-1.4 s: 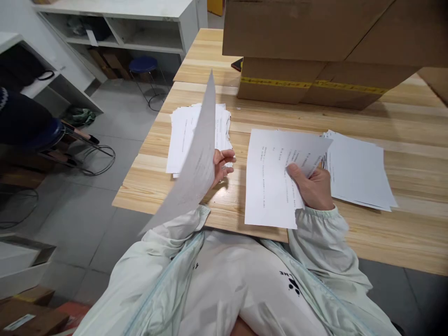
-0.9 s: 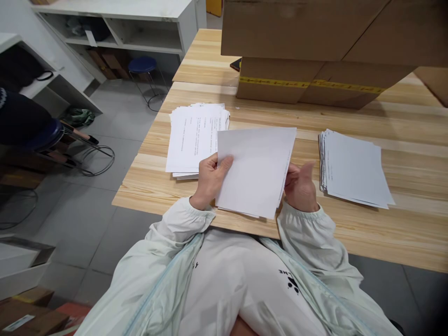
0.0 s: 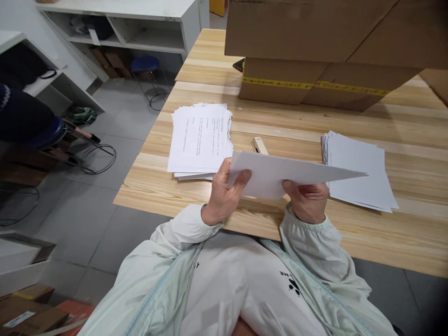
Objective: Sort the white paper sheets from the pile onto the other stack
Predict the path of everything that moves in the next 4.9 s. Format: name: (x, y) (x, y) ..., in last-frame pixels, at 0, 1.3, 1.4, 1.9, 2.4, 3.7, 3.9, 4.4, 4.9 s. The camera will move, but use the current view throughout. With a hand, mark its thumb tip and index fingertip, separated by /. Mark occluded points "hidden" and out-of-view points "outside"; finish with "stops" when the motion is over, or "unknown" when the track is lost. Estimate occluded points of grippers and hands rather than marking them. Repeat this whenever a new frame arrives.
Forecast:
white paper sheets: (280, 175) (288, 172) (289, 174) (303, 175) (286, 203) (289, 191) (294, 192) (283, 201) (278, 184)
left hand: (248, 172)/(246, 168) (263, 173)/(259, 143) (264, 174)/(261, 141) (258, 171)/(260, 169) (263, 189)/(255, 161) (265, 191)/(276, 185) (266, 189)/(276, 184) (267, 189)/(273, 182) (252, 199)/(264, 194)
right hand: (280, 181)/(283, 177) (287, 179)/(295, 176) (287, 179)/(295, 177) (299, 178)/(305, 183) (307, 195)/(305, 187) (312, 188)/(316, 177) (328, 157)/(323, 146) (240, 136)/(238, 132) (331, 157)/(316, 155)

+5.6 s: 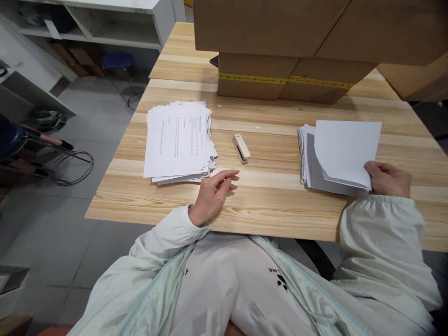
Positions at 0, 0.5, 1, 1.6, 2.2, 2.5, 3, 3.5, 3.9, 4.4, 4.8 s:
white paper sheets: (346, 152) (314, 166) stops
white paper sheets with a line of print: (176, 139) (176, 139) (176, 139) (176, 139) (170, 134) (171, 136) (170, 136) (171, 136) (169, 135) (170, 143) (232, 173)
left hand: (232, 178)/(237, 173) (196, 168)/(193, 155) (191, 169)/(189, 157) (193, 170)/(190, 157) (192, 165)/(189, 157) (177, 155)/(178, 157) (176, 161)/(186, 160) (191, 168)/(190, 160) (180, 161)/(185, 162) (195, 176)/(201, 174) (164, 164)/(170, 136)
right hand: (362, 166)/(364, 165) (297, 164)/(296, 160) (199, 172)/(202, 164) (201, 167)/(203, 164) (196, 168)/(202, 165) (200, 170)/(203, 165) (200, 173)/(202, 165) (199, 167)/(203, 166) (205, 161)/(200, 155) (192, 138)/(203, 156) (244, 173)/(244, 169)

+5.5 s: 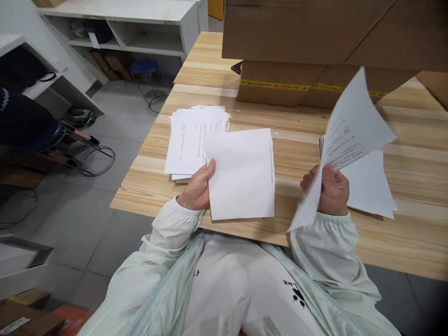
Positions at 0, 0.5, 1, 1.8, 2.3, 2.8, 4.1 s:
white paper sheets with a line of print: (242, 175) (220, 171) (255, 171) (286, 181) (315, 181) (290, 208) (283, 208)
left hand: (216, 159)/(227, 153) (194, 155)/(207, 151) (229, 164)/(235, 158) (264, 184)/(259, 175) (284, 179)/(270, 154) (275, 210)/(284, 206) (262, 193)/(273, 189)

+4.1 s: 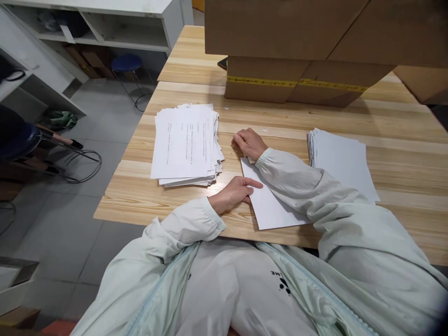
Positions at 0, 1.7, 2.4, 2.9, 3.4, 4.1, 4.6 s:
white paper sheets with a line of print: (273, 207) (375, 151) (338, 171) stops
left hand: (253, 193)/(263, 188) (212, 185)/(217, 177) (202, 174)/(199, 161) (204, 180)/(198, 162) (174, 155)/(168, 137) (178, 159)/(161, 139) (181, 162)/(174, 143)
right hand: (234, 136)/(232, 146) (395, 166)/(397, 176) (256, 167)/(256, 163) (206, 167)/(209, 162) (207, 168)/(209, 161) (195, 155)/(199, 160) (176, 169)/(194, 168)

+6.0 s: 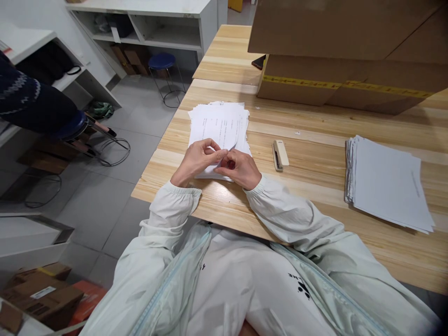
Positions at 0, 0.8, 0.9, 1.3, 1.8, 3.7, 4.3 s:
white printed paper sheets: (218, 133) (218, 133) (218, 133) (218, 134) (214, 140) (302, 182) (334, 171)
left hand: (227, 152)/(219, 154) (226, 152)/(220, 153) (226, 152)/(220, 153) (222, 161)/(221, 158) (188, 145)/(184, 155) (234, 149)/(249, 153) (284, 175)/(280, 178)
right hand: (215, 170)/(223, 169) (214, 171)/(225, 170) (214, 171)/(225, 170) (217, 170)/(235, 168) (234, 165)/(229, 159) (319, 177)/(316, 179) (306, 185)/(314, 173)

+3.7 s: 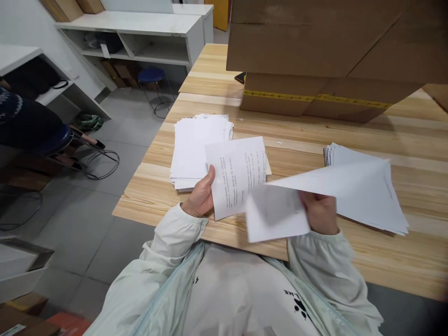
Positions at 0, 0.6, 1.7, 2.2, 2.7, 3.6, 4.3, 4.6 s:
white printed paper sheets: (280, 194) (300, 187) (308, 189) (285, 216) (288, 213) (283, 224) (276, 199) (439, 177)
left hand: (215, 164)/(230, 165) (254, 192)/(255, 193) (275, 192)/(263, 163) (268, 214)/(277, 212) (266, 211)/(278, 208) (268, 207)/(276, 201) (244, 210)/(255, 215) (242, 203)/(244, 195)
right hand: (297, 187)/(295, 189) (282, 197)/(290, 185) (300, 190)/(297, 193) (300, 196)/(297, 201) (302, 196)/(301, 203) (248, 149)/(245, 144) (307, 217)/(296, 207) (383, 188)/(358, 184)

